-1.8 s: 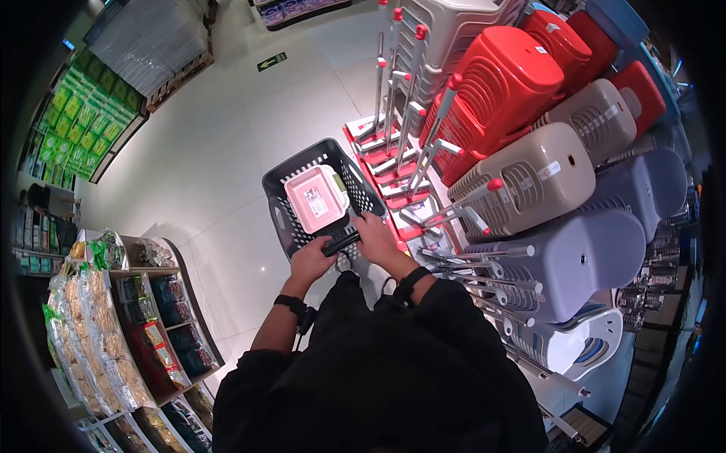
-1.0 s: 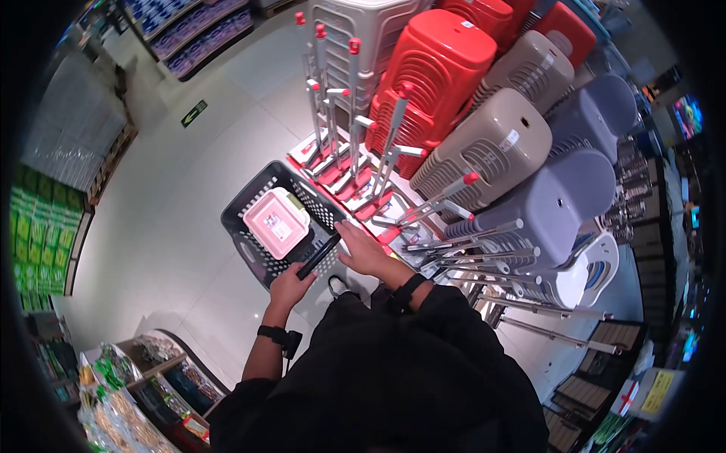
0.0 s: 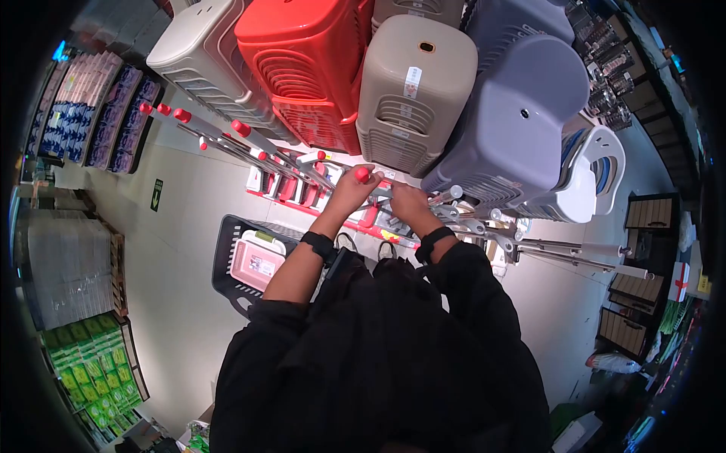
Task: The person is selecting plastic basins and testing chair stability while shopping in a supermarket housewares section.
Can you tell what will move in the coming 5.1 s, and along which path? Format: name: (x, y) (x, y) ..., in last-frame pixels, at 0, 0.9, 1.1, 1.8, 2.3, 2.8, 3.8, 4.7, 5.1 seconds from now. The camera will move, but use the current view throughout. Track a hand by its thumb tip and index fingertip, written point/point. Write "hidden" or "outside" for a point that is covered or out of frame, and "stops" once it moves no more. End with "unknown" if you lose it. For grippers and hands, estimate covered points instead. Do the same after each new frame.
black wheeled shopping basket: (267, 263) (267, 263) (267, 263) (257, 265) (254, 262) (238, 254) (224, 251) (210, 245) (210, 245)
left hand: (380, 173)/(373, 167) (379, 173)/(370, 176) (381, 179)/(368, 171) (276, 310)/(262, 303) (266, 315)/(266, 309) (237, 292)/(237, 291) (210, 272)/(209, 268) (288, 139)/(288, 147) (287, 137)/(284, 147)
right hand: (395, 196)/(396, 187) (394, 190)/(391, 186) (394, 194)/(392, 187) (298, 284)/(279, 266) (277, 286)/(264, 278) (246, 264)/(239, 258) (279, 194)/(278, 171) (315, 150)/(329, 153) (315, 147)/(328, 147)

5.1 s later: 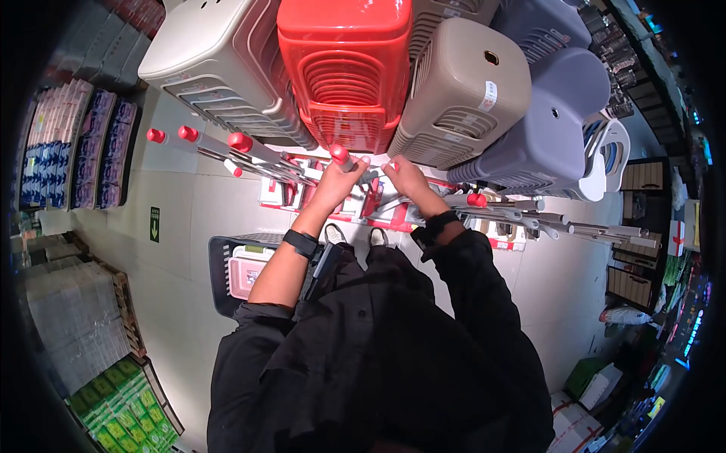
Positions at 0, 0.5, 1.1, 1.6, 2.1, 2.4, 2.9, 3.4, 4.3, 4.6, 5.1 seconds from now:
black wheeled shopping basket: (243, 274) (243, 274) (243, 274) (243, 274) (243, 274) (243, 274) (255, 278) (251, 280) (218, 273) (206, 270) (193, 265)
metal mop with red cap: (281, 165) (281, 165) (281, 165) (296, 168) (298, 170) stops
left hand: (368, 157)/(362, 169) (371, 159)/(365, 169) (267, 159)/(256, 151) (287, 142)/(286, 151) (292, 147)/(293, 157) (273, 171)/(257, 159) (282, 316)/(272, 312) (283, 327)/(283, 325) (234, 317)/(228, 317) (217, 312)/(212, 312) (204, 305)/(200, 307)
right hand: (382, 162)/(391, 159) (385, 168)/(396, 166) (355, 200)/(359, 194) (322, 171)/(323, 173) (324, 173)/(326, 172) (333, 175)/(335, 167) (285, 279)/(262, 268) (281, 295)/(270, 294) (234, 289)/(227, 284) (221, 284)/(212, 279) (206, 280)/(198, 274)

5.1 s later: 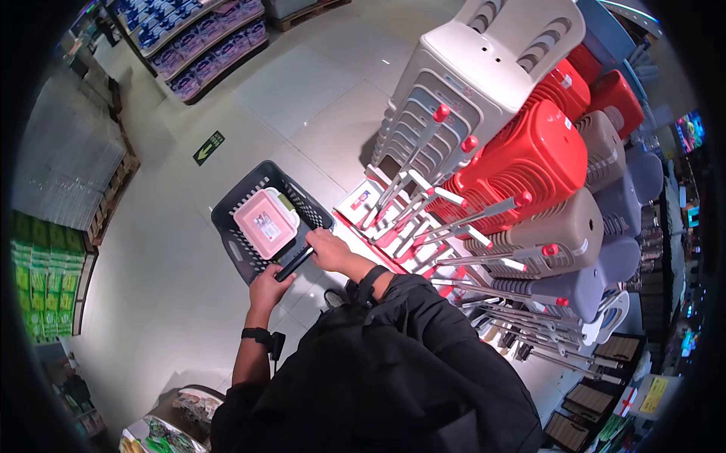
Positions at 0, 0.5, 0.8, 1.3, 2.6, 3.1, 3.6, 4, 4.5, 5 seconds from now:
black wheeled shopping basket: (271, 222) (262, 207) (261, 209) (270, 194) stops
metal mop with red cap: (404, 172) (404, 172) (404, 172) (404, 172) (404, 172) (404, 172) (404, 172) (409, 157) (407, 170) (411, 170)
left hand: (293, 274)/(279, 272) (280, 260)/(267, 257) (282, 259)/(275, 251) (386, 194)/(385, 175) (458, 175)/(448, 173) (456, 178)/(443, 175) (450, 173)/(441, 167) (430, 144)/(422, 132) (434, 149)/(422, 147) (433, 155)/(421, 149)
right hand: (315, 252)/(309, 241) (302, 237)/(296, 227) (319, 231)/(320, 212) (433, 226)/(442, 223) (459, 200)/(454, 203) (460, 200)/(456, 203) (445, 207)/(438, 209) (427, 185)/(417, 192) (426, 186)/(420, 194) (429, 188)/(425, 195)

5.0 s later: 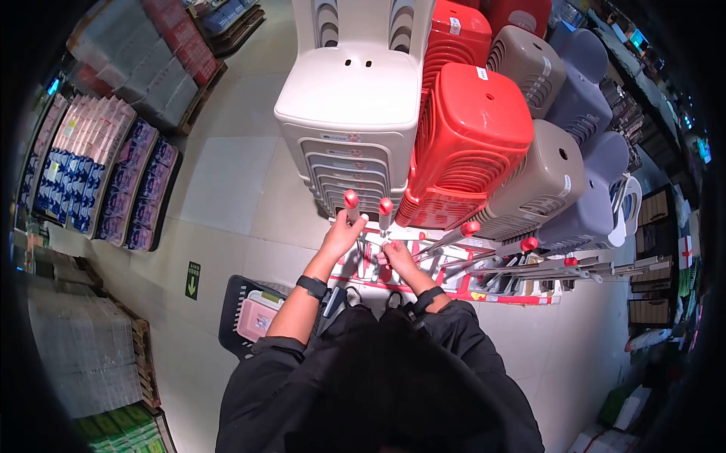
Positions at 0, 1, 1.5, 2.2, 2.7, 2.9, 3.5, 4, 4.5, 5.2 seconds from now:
black wheeled shopping basket: (259, 316) (264, 332) (259, 337) (252, 328) (250, 320) (247, 318) (242, 313) (240, 294) (238, 261) (231, 225)
metal mop with red cap: (358, 226) (321, 241) stops
left hand: (364, 216)/(352, 210) (299, 378)/(280, 376) (293, 376)/(277, 372) (276, 381)/(259, 373) (258, 382)/(235, 370) (254, 381)/(234, 366) (240, 374)/(226, 359) (227, 351)/(216, 340) (219, 316)/(211, 308) (208, 270)/(205, 260)
right hand: (383, 238)/(384, 244) (321, 351)/(297, 332) (300, 349)/(291, 338) (291, 360)/(286, 352) (281, 368)/(278, 360) (278, 370)/(276, 361) (263, 365)/(260, 358) (256, 346)/(253, 339) (248, 304)/(247, 298) (237, 266)/(237, 258)

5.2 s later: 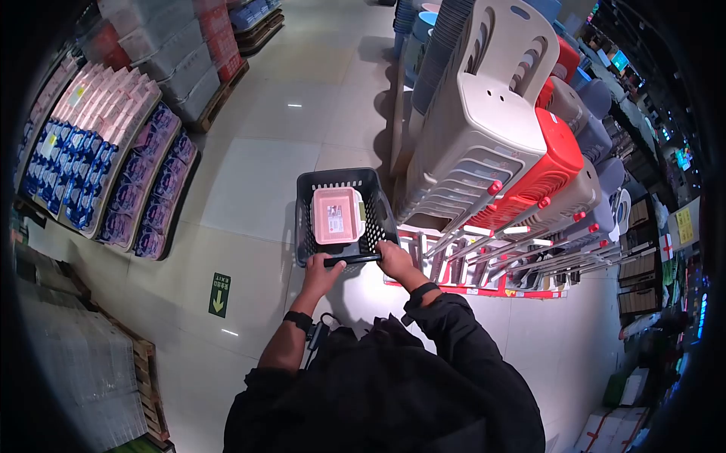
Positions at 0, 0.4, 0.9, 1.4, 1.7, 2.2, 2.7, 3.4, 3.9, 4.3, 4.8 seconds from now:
black wheeled shopping basket: (343, 216) (343, 196) (353, 160) (354, 132) (352, 118) (356, 97) (359, 80) (360, 66) (368, 59) (370, 47) (377, 55)
left hand: (343, 263)/(327, 253) (337, 243)/(322, 234) (331, 202)/(320, 194) (338, 168)/(327, 161) (342, 149)/(332, 144) (343, 123)/(335, 120) (345, 100)/(337, 99) (347, 82)/(341, 82) (355, 71)/(356, 72) (377, 61)/(382, 62) (447, 50)/(458, 59)
right hand: (379, 256)/(378, 249) (375, 240)/(375, 231) (368, 205)/(369, 196) (372, 170)/(373, 161) (375, 152)/(375, 146) (377, 126)/(375, 121) (376, 105)/(375, 101) (377, 89)/(377, 85) (376, 81)/(378, 77) (385, 83)/(399, 88) (452, 131)/(460, 139)

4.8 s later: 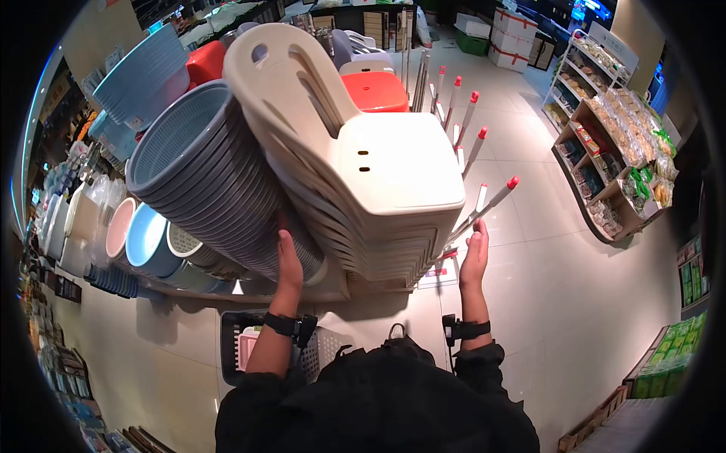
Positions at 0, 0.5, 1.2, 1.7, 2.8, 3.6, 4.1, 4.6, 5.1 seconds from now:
black wheeled shopping basket: (246, 345) (246, 345) (246, 345) (250, 361) (211, 355) (178, 359) (169, 355) (162, 348) (149, 346)
left hand: (276, 226)/(278, 209) (286, 203)/(288, 192) (278, 267)/(277, 255) (290, 369)/(267, 361) (260, 371)/(257, 373) (217, 367)/(217, 370) (204, 367)/(204, 370) (197, 368)/(194, 369) (181, 367)/(178, 368)
right hand: (469, 233)/(464, 223) (464, 202)/(463, 194) (456, 238)/(457, 224) (347, 322)/(344, 302) (251, 337)/(241, 332) (210, 338)/(201, 331) (198, 338)/(190, 331) (190, 337)/(181, 331) (173, 336)/(167, 331)

